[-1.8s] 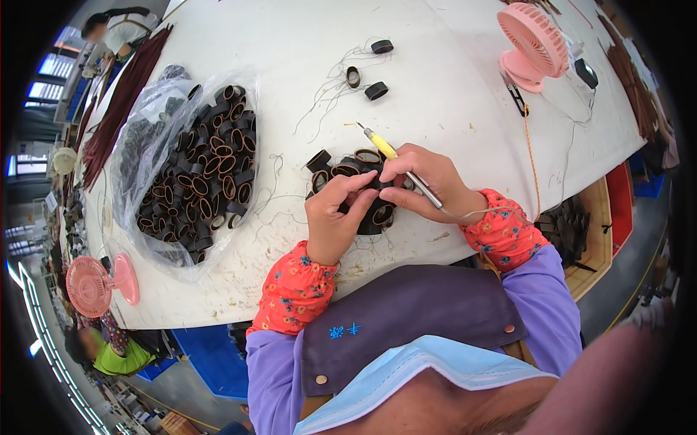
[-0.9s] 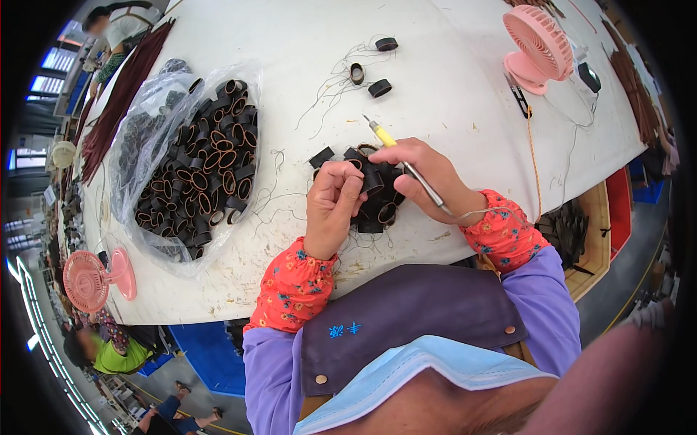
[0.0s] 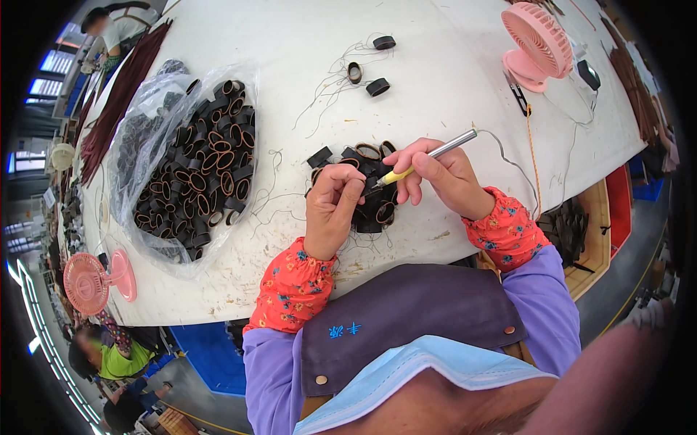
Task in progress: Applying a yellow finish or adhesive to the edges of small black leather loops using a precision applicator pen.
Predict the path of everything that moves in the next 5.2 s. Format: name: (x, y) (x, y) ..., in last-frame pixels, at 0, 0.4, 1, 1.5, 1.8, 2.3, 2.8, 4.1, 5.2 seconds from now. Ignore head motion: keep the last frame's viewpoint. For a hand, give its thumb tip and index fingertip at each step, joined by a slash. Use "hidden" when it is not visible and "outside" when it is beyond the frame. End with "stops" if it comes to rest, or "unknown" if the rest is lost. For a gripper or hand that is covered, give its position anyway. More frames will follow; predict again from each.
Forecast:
yellow and silver corded pen tool: (425, 159) (425, 159) (408, 161) (407, 173) (407, 162) (425, 165) (425, 165) (407, 155) (405, 165)
left hand: (358, 179)/(359, 177) (359, 180)/(359, 177) (356, 176)/(359, 170) (362, 182)/(365, 180) (353, 177)/(354, 173) (355, 181)/(355, 177) (355, 180)/(355, 177) (372, 188)/(366, 162) (379, 197)/(372, 193)
right hand: (419, 155)/(399, 170) (419, 155)/(400, 169) (392, 184)/(386, 165) (393, 189)/(387, 179) (399, 178)/(388, 161) (419, 164)/(399, 174) (421, 166)/(399, 172) (394, 168)/(394, 161) (391, 180)/(393, 173)

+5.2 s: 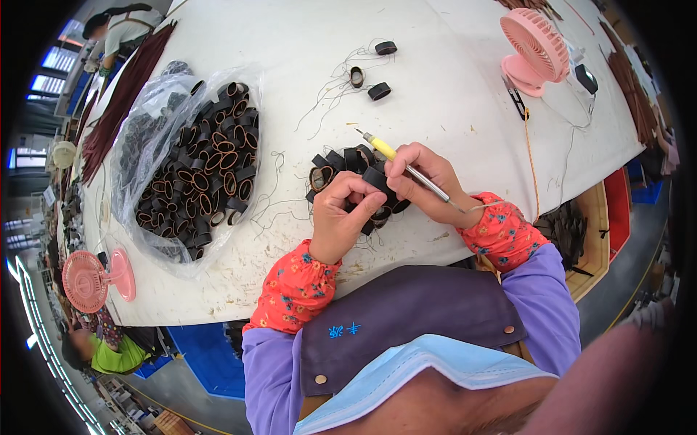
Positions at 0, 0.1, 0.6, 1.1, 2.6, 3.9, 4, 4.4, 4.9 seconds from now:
yellow and silver corded pen tool: (405, 166) (405, 164) (407, 152) (424, 161) (403, 160) (405, 167) (407, 166) (408, 165) (401, 170)
small black leather loop: (377, 179) (379, 177) (372, 175) (357, 167) (371, 178) hidden hidden hidden hidden
left hand: (380, 198)/(373, 195) (379, 197)/(374, 195) (371, 191)/(367, 189) (357, 183)/(353, 182) (362, 188)/(355, 169) (375, 191)/(369, 160) (370, 192)/(369, 164) (367, 189)/(371, 179) (362, 183)/(362, 180)
right hand: (392, 181)/(394, 175) (394, 178)/(396, 172) (401, 163)/(392, 154) (422, 163)/(404, 165) (390, 181)/(387, 166) (393, 188)/(390, 173) (395, 190)/(392, 173) (396, 187)/(391, 170) (391, 193)/(386, 173)

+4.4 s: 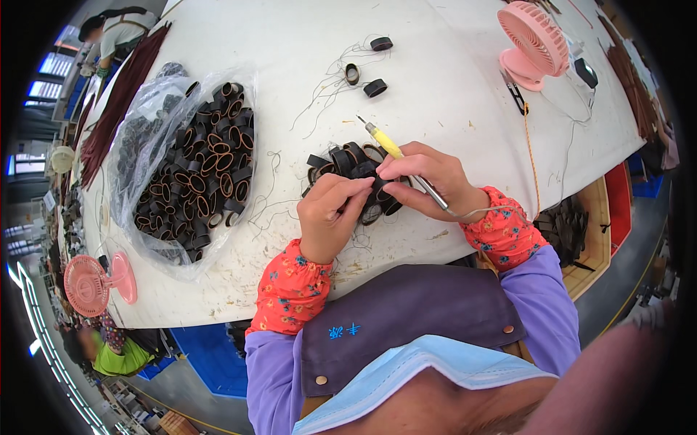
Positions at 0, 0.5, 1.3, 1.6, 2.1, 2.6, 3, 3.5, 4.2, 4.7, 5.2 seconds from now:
yellow and silver corded pen tool: (405, 163) (398, 168) (423, 163) (423, 163) (424, 163) (407, 159) (401, 175) (399, 180) (423, 160) (418, 167) (419, 167)
small black leather loop: (382, 186) (373, 188) (370, 189) (369, 189) (369, 189) (378, 177) (375, 188) (374, 187) (365, 187) stops
right hand: (393, 185)/(387, 169) (388, 192)/(382, 171) (418, 159)/(398, 175) unknown

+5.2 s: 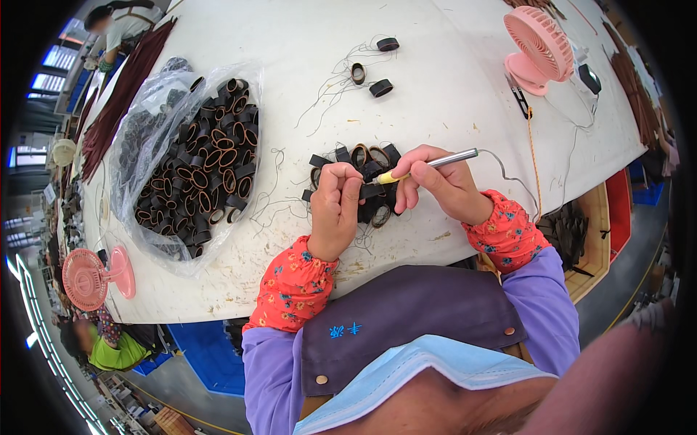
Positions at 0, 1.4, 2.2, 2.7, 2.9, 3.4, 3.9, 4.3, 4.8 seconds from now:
yellow and silver corded pen tool: (424, 167) (405, 167) (434, 159) (428, 164) (418, 170) (423, 174) (410, 153) stops
small black leather loop: (371, 190) (376, 176) (357, 163) (362, 166) (363, 167) (362, 167) (378, 172) (277, 144) hidden
left hand: (354, 177)/(356, 174) (378, 194)/(370, 192) (354, 177)/(348, 176) (358, 179)/(353, 178) (358, 180)/(354, 178) (359, 180)/(354, 179) (356, 178)/(351, 170) (274, 157)/(260, 140) (362, 205)/(363, 185)
right hand: (419, 167)/(397, 177) (392, 182)/(392, 177) (433, 158)/(412, 159) (421, 166)/(401, 162) (410, 177)/(395, 171) (413, 179)/(399, 176) (395, 174)/(390, 157) (401, 167)/(396, 154) (399, 169)/(394, 155)

